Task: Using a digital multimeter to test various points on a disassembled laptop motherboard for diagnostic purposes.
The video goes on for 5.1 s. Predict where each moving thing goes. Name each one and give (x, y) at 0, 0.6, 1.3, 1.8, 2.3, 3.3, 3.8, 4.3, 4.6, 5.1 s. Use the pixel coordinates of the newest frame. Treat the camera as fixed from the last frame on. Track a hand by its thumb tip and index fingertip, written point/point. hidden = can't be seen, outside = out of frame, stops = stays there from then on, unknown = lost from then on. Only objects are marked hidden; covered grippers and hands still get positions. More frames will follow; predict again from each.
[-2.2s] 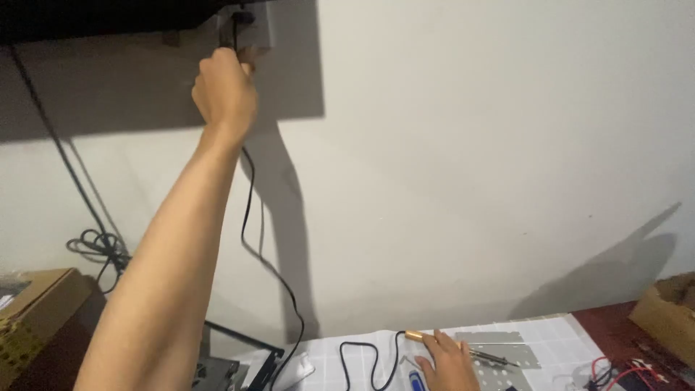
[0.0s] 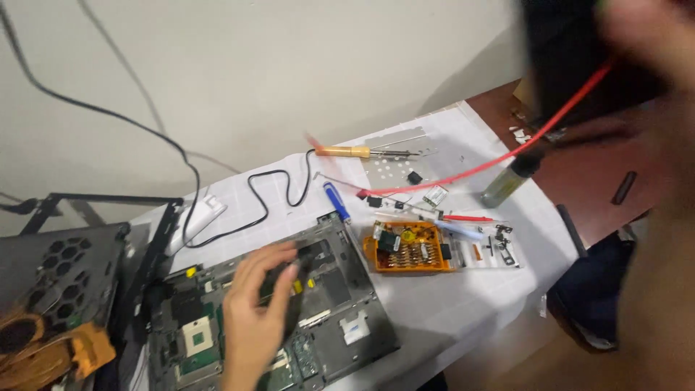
black digital multimeter: hidden (331, 207) (324, 261) (326, 270) (388, 225) (362, 214) (328, 261) (339, 258) (349, 223) (319, 223)
test probe with red lead: hidden (302, 339) (333, 326) (332, 335) (191, 258) (155, 233) (189, 234) (199, 249) (215, 257) (215, 257)
test probe with black lead: hidden hidden (322, 328) (316, 331) (278, 271) (287, 267) (250, 186) (252, 212) stops
left hand: (291, 270)/(295, 254) (268, 290)/(281, 262) (277, 264)/(282, 241) (280, 267)/(293, 231) (162, 259)/(159, 262) (123, 258)/(149, 287) (184, 186)/(214, 196) (177, 247)/(142, 228) (321, 256)/(319, 230) (313, 241)/(303, 227)

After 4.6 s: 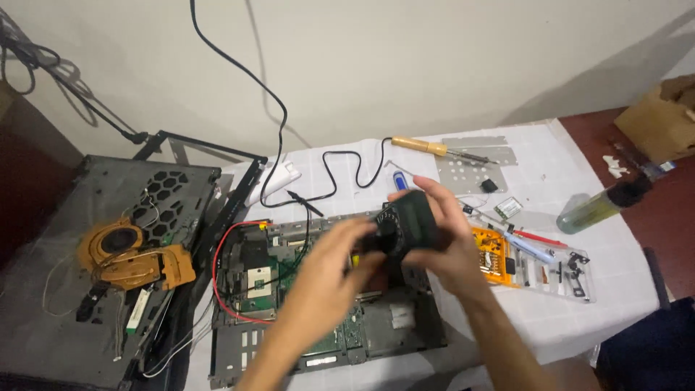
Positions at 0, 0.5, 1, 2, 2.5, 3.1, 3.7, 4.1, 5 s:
black digital multimeter: (404, 228) (376, 223) (383, 239) (377, 241) (374, 210) (487, 178) (430, 218) (375, 251) (368, 253)
test probe with red lead: (268, 239) (268, 239) (268, 239) (268, 239) (268, 239) (268, 239) (305, 297) (301, 252) (285, 278)
test probe with black lead: (305, 203) (305, 203) (305, 203) (305, 203) (305, 203) (305, 203) (269, 212) (297, 206) (341, 229)
left hand: (375, 254)/(375, 229) (373, 238)/(367, 222) (368, 243)/(383, 233) (375, 248)/(369, 230) (400, 303)/(380, 293) (292, 310)/(283, 310) (190, 199)/(239, 194) (202, 164)/(231, 148) (187, 189)/(199, 135)
right hand: (403, 252)/(411, 181) (416, 183)/(343, 197) (381, 183)/(354, 227) (383, 181)/(355, 222) (412, 174)/(356, 176) (505, 164)/(483, 142) (463, 184)/(422, 188) (379, 215)/(384, 197) (307, 231)/(291, 232)

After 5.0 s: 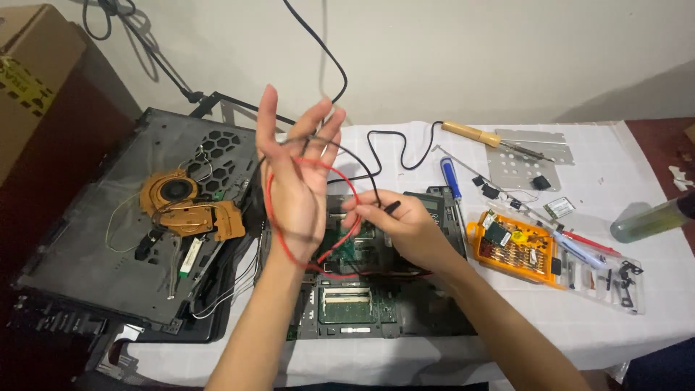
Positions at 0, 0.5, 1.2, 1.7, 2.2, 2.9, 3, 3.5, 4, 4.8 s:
test probe with red lead: (335, 250) (342, 210) (338, 209) (338, 210) (318, 211) (331, 224) (331, 225) (329, 229) (337, 225) (335, 223)
test probe with black lead: (387, 211) (379, 194) (387, 183) (379, 189) (377, 188) (365, 198) stops
left hand: (265, 145)/(275, 96) (357, 223)/(359, 217) (342, 209)/(342, 211) (335, 208)/(339, 209) (320, 204)/(324, 202) (331, 224)/(328, 223) (333, 226)/(329, 223) (335, 227)/(330, 221) (340, 222)/(333, 229) (342, 225)/(336, 222)
right hand: (362, 206)/(345, 205) (357, 183)/(337, 187) (375, 150)/(374, 176) (374, 157)/(370, 179) (372, 180)/(359, 187) (377, 208)/(353, 179) (381, 200)/(360, 166) (379, 250)/(360, 247) (365, 264)/(351, 270) (409, 155)/(406, 173)

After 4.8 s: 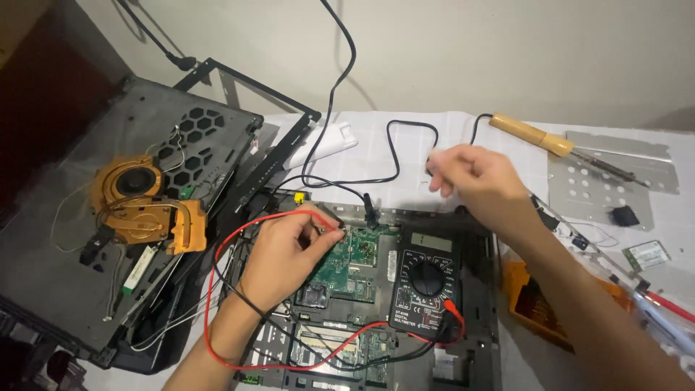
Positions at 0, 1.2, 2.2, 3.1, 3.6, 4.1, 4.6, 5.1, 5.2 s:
right hand: (435, 154)/(428, 177) (419, 184)/(415, 185) (414, 183)/(416, 198) stops

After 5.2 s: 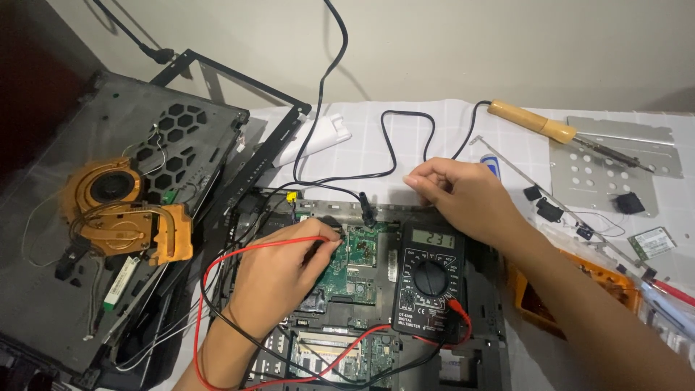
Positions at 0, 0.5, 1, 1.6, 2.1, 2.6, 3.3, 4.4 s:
left hand: (332, 244)/(330, 244) (331, 245)/(328, 244) (334, 245)/(328, 246) (332, 244)/(329, 243) (340, 246)/(335, 243) (334, 238)/(332, 235) (334, 242)/(334, 241) (340, 237)/(341, 235)

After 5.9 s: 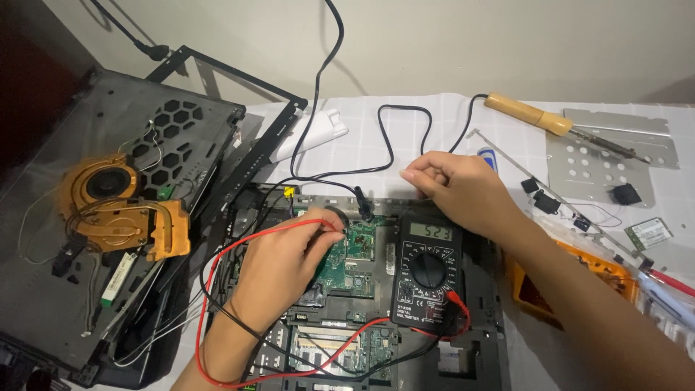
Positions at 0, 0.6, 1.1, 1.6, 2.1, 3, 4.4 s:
test probe with red lead: (338, 224) (337, 224) (337, 225) (324, 250) stops
left hand: (337, 235)/(338, 230) (337, 236)/(339, 230) (338, 236)/(339, 230) (326, 258)/(322, 261) (325, 254)/(323, 259) (326, 257)/(321, 258) (329, 258)/(321, 259)

